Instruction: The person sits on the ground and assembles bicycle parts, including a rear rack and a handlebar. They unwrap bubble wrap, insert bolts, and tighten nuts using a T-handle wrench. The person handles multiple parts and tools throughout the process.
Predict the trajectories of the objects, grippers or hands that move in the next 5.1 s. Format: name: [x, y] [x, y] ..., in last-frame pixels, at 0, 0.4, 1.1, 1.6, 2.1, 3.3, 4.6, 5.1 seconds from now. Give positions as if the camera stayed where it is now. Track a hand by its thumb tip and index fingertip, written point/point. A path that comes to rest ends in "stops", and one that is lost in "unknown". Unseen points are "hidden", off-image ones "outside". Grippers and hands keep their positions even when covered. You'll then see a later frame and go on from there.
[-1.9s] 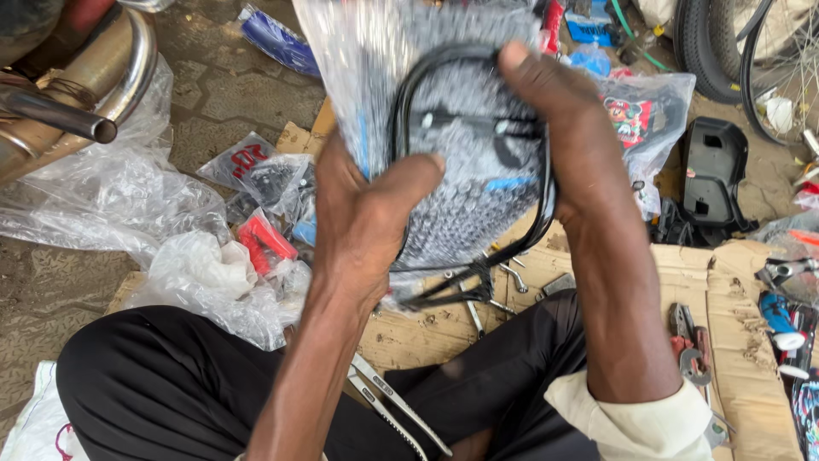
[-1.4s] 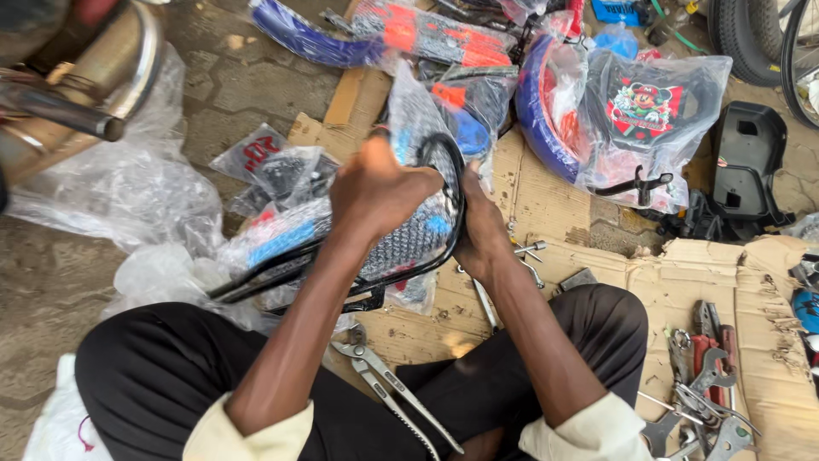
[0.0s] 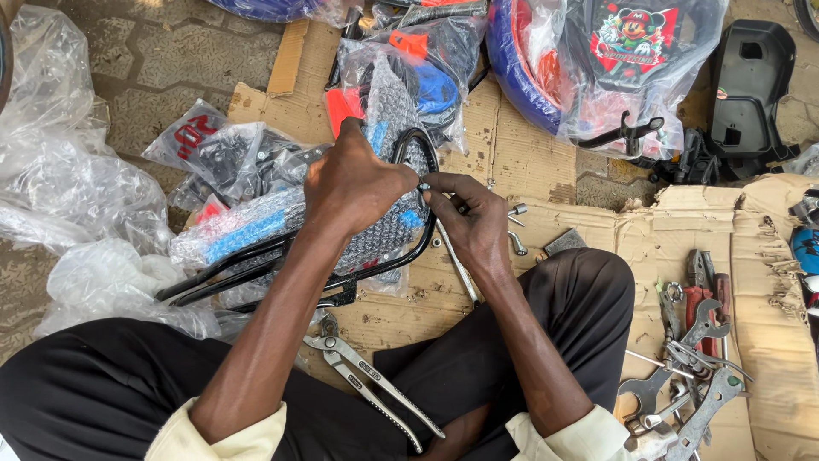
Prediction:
left hand: [406, 183]/[357, 145] [408, 184]/[356, 141] [412, 184]/[358, 138] [410, 185]/[359, 141] [413, 190]/[359, 142] [410, 201]/[359, 142] [431, 192]/[383, 186] [431, 191]/[386, 193]
right hand: [429, 198]/[430, 180] [428, 193]/[439, 194] [429, 196]/[432, 185] [456, 198]/[436, 182] [442, 203]/[440, 182] [460, 200]/[452, 175] [436, 178]/[423, 181] [426, 185]/[425, 180]

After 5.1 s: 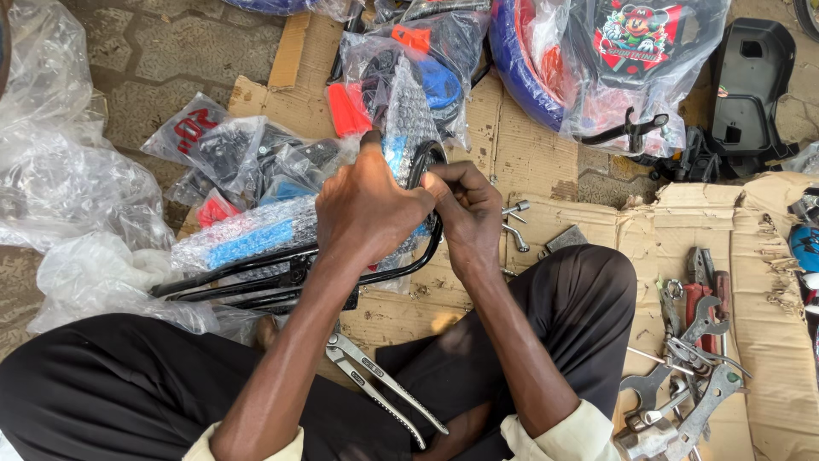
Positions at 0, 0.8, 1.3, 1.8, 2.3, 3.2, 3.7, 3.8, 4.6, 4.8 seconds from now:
black bicycle rear rack with bubble-wrapped seat: [322, 230] [322, 231] [318, 230] [320, 233] [323, 232] [377, 65] [362, 78] [363, 78] [358, 73] [395, 23]
left hand: [434, 188]/[389, 190] [432, 195]/[384, 181] [424, 196]/[380, 184] [430, 197]/[375, 147] [435, 195]/[386, 176] [343, 135]/[272, 43] [349, 126]/[308, 70] [353, 123]/[302, 61] [371, 136]/[316, 70] [390, 88]/outside
right hand: [429, 182]/[428, 176] [429, 189]/[431, 176] [419, 198]/[423, 190] [429, 188]/[431, 175] [432, 181]/[434, 180] [448, 123]/[487, 34] [414, 144]/[454, 76] [417, 140]/[456, 73] [414, 134]/[468, 65] [443, 114]/[486, 41]

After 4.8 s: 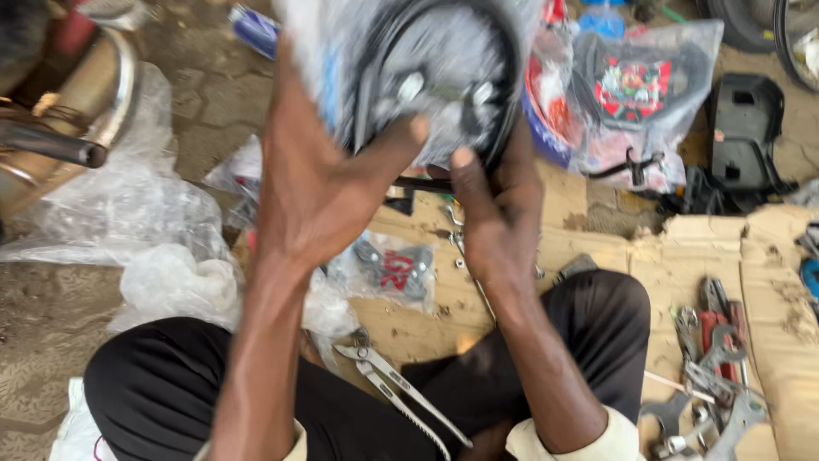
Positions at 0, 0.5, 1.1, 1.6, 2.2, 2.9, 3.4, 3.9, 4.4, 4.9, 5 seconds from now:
black bicycle rear rack with bubble-wrapped seat: [422, 83] [349, 239] [345, 242] [335, 234] [339, 229] [323, 231] [321, 236] [314, 235] stops
Y-shaped metal socket wrench: [519, 238] [519, 238] [519, 238] [519, 238] [511, 240] [483, 219] [475, 219] [459, 230] stops
left hand: [418, 130]/[352, 33] [418, 226]/[380, 174] [420, 241]/[393, 195] [409, 232]/[398, 199] [404, 219]/[364, 162] [401, 225]/[367, 171] [416, 227]/[371, 181] [410, 231]/[368, 186] [417, 230]/[370, 179] [409, 229]/[363, 177] [410, 229]/[366, 180]
right hand: [458, 151]/[493, 95] [446, 219]/[452, 203] [428, 225]/[439, 234] [437, 224]/[439, 230] [501, 251]/[501, 240] [472, 229]/[466, 216] [481, 248]/[474, 217] [489, 228]/[500, 239] [467, 230]/[469, 221] [472, 253]/[497, 218] [477, 259]/[475, 222]

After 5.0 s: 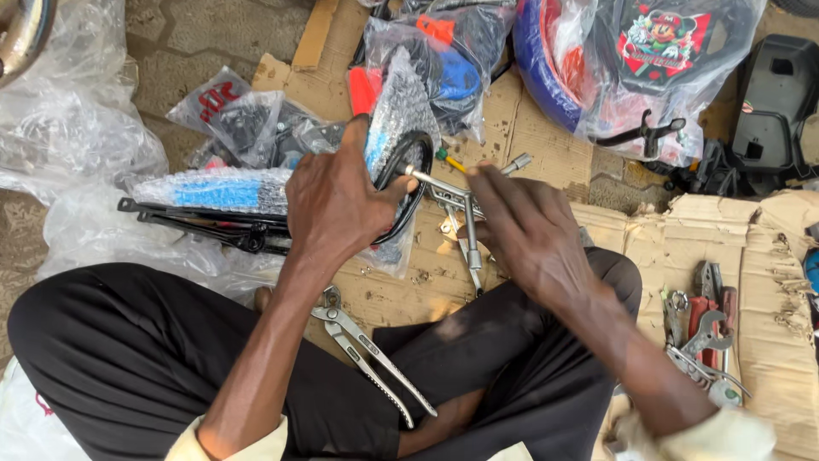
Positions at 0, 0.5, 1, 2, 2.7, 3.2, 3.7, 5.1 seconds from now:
black bicycle rear rack with bubble-wrapped seat: [301, 188] [300, 186] [300, 181] [297, 190] [294, 192] [300, 197] [297, 192] [292, 226]
Y-shaped metal socket wrench: [467, 196] [467, 192] [478, 204] [465, 210] [464, 212] [466, 217] [455, 231] [459, 253]
left hand: [409, 191]/[361, 132] [407, 191]/[361, 133] [382, 185]/[342, 109] [388, 191]/[356, 128] [386, 191]/[353, 128] [387, 201]/[364, 142] [388, 195]/[353, 130] [396, 242]/[370, 171]
right hand: [481, 229]/[483, 187] [479, 183]/[461, 212] [475, 210]/[475, 209] [471, 202]/[479, 201] [474, 235]/[475, 187] [485, 188]/[465, 236] [458, 231]/[482, 212] [468, 239]/[450, 249]

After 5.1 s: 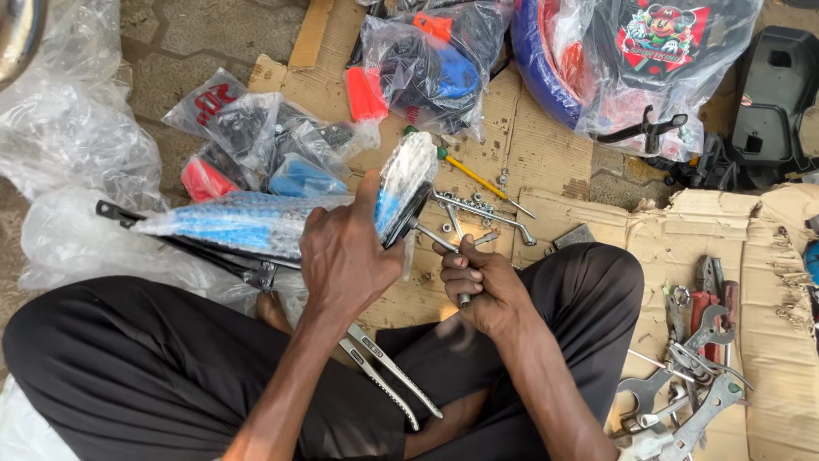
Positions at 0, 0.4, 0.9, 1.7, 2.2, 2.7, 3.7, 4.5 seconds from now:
black bicycle rear rack with bubble-wrapped seat: [292, 228] [291, 212] [293, 212] [289, 162] [331, 100] [420, 156] [424, 216] [418, 216]
Y-shaped metal socket wrench: [458, 252] [467, 238] [460, 223] [468, 254] hidden hidden hidden hidden
left hand: [395, 242]/[369, 172] [399, 212]/[371, 153] [387, 217]/[372, 165] [360, 151]/[310, 95] [187, 122]/[212, 73] [415, 308]/[430, 330] [365, 196]/[366, 201] [415, 223]/[380, 205]
right hand: [467, 238]/[449, 249] [450, 240]/[452, 220] [444, 231]/[434, 208] [449, 260]/[455, 241] [512, 216]/[442, 201] [488, 76]/[467, 84] [494, 197]/[484, 159] [444, 234]/[436, 217]

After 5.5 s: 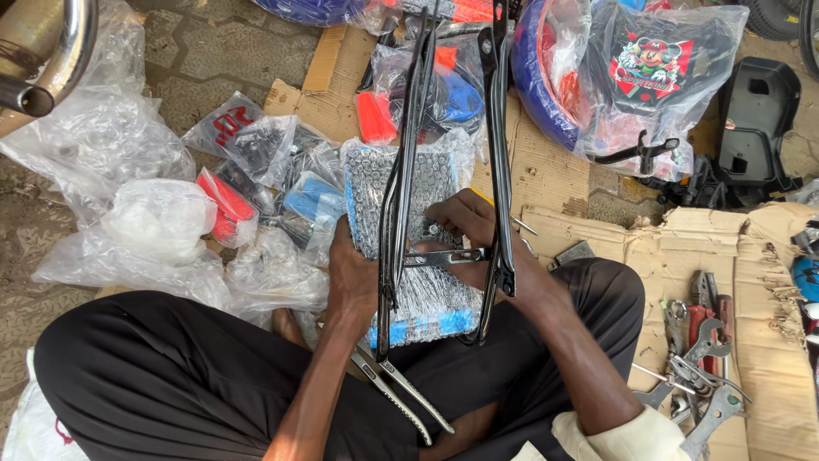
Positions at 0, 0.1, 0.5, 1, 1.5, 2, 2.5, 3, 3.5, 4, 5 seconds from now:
left hand: [400, 237]/[379, 219] [401, 238]/[382, 223] [410, 239]/[381, 217] [369, 216]/[378, 212] [362, 215]/[381, 220] [380, 220]/[386, 222] [406, 247]/[394, 208] [407, 243]/[396, 212] [406, 255]/[399, 214] [403, 252]/[395, 213] [394, 251]/[391, 215]
right hand: [441, 257]/[429, 216] [439, 247]/[433, 214] [436, 244]/[429, 231] [409, 231]/[408, 224] [411, 244]/[408, 227] [409, 262]/[410, 252] [414, 238]/[426, 225] [413, 240]/[413, 227] [416, 239]/[418, 228] [409, 234]/[418, 226] [500, 211]/[501, 205]

